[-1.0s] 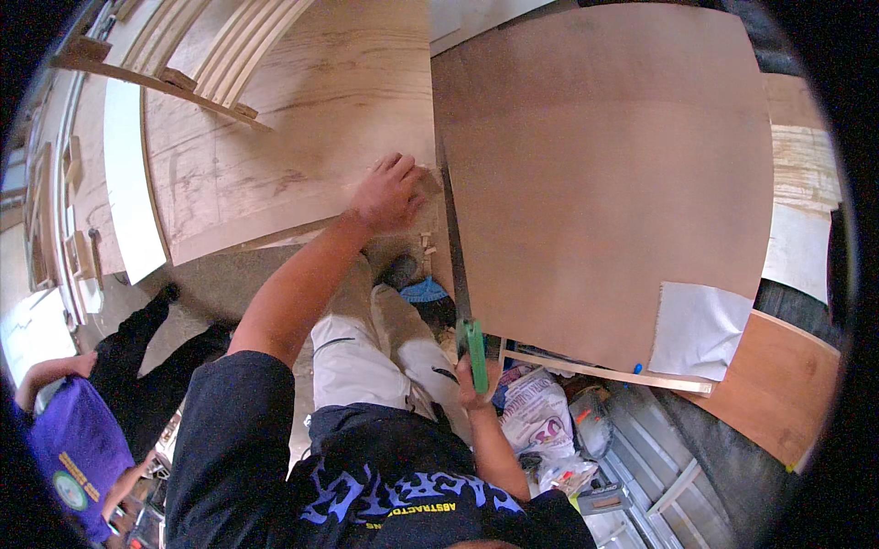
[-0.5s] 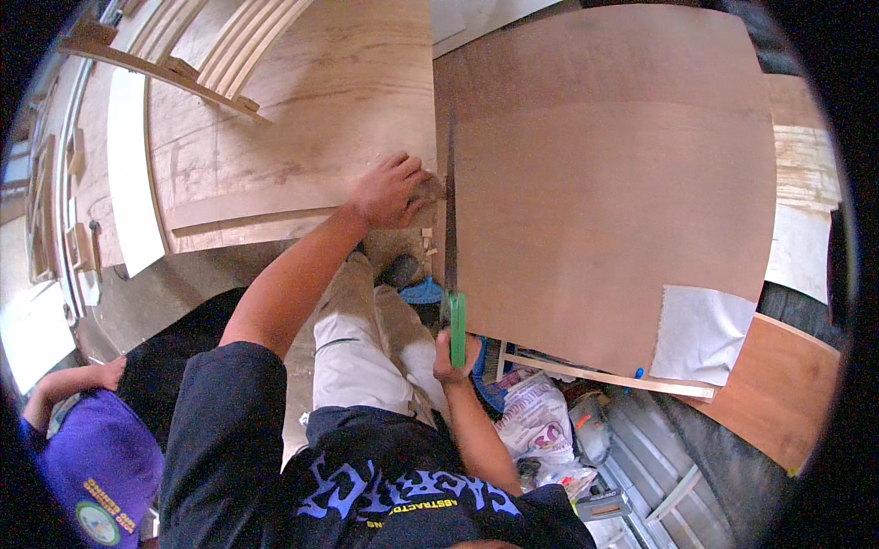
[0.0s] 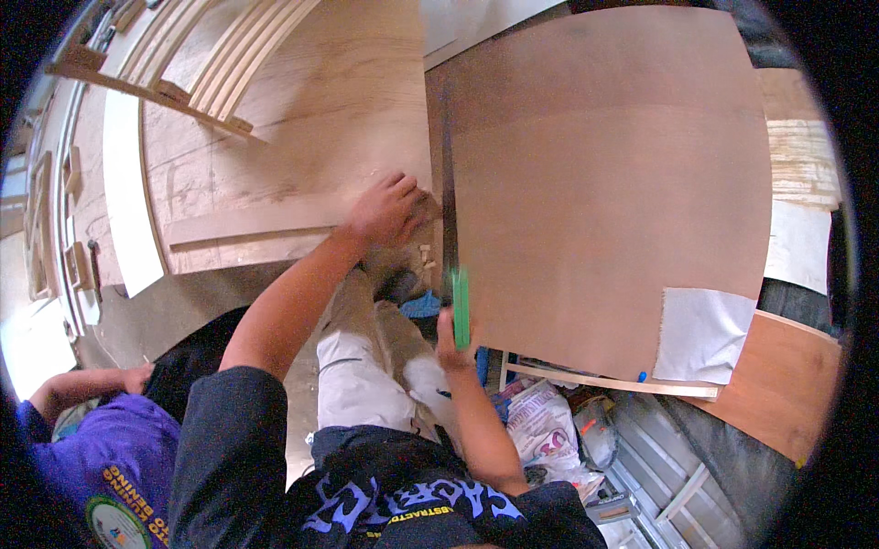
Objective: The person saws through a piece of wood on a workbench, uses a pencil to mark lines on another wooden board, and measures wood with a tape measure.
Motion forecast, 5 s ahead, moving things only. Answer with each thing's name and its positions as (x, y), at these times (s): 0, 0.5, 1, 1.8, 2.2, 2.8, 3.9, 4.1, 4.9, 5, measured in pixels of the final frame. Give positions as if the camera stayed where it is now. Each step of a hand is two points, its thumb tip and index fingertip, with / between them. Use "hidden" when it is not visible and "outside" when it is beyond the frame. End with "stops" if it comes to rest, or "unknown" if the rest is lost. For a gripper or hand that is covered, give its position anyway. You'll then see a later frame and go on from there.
green-handled hand saw: (452, 247) (454, 291) (452, 240) (455, 303) (459, 285) (448, 194) (470, 241) (476, 247) (477, 279) (460, 297)
thin plywood strip: (298, 214) (302, 214) (303, 213) (299, 214) (291, 228) (297, 237) (296, 235) (290, 235) (297, 300) (288, 329)
left hand: (415, 221)/(419, 197) (418, 220)/(422, 194) (415, 224)/(425, 199) (417, 222)/(425, 196) (418, 205)/(417, 178) (411, 195)/(406, 157) (417, 187)/(408, 154) (412, 182)/(398, 147) (351, 284)/(352, 257) (341, 299)/(335, 277)
right hand: (441, 315)/(449, 320) (444, 360)/(447, 366) (435, 308)/(442, 316) (450, 371)/(453, 381) (459, 367)/(463, 377) (441, 228)/(448, 245) (468, 286)/(469, 302) (469, 288)/(470, 304) (474, 334)/(479, 346) (461, 353)/(470, 365)

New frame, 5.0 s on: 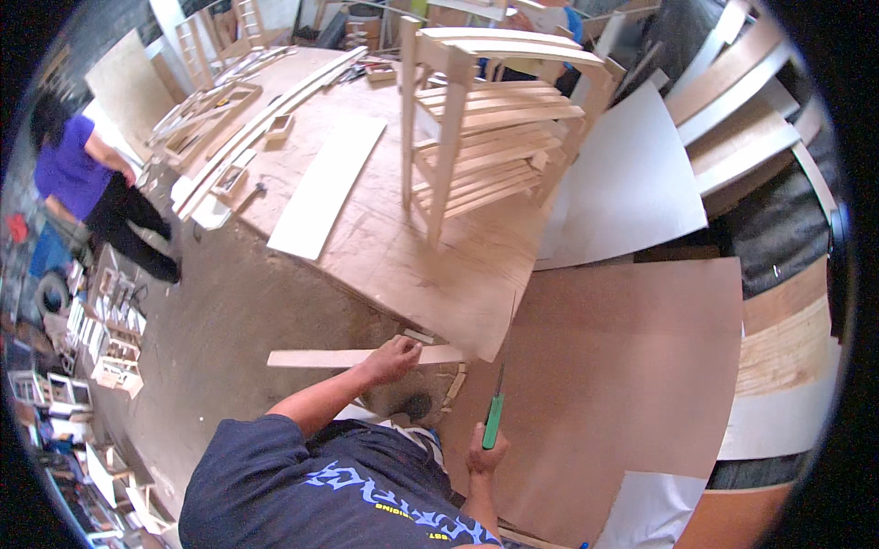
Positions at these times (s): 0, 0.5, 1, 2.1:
green-handled hand saw: (497, 390) (306, 358) (196, 355) (173, 176)
thin plywood strip: (365, 358) (261, 398) (214, 380) (145, 231)
left hand: (414, 364)/(421, 348) (262, 391)/(263, 385) (212, 388)/(219, 389) (142, 233)/(146, 233)
right hand: (480, 425)/(479, 438) (312, 395)/(322, 403) (204, 368)/(208, 364) (158, 206)/(163, 201)

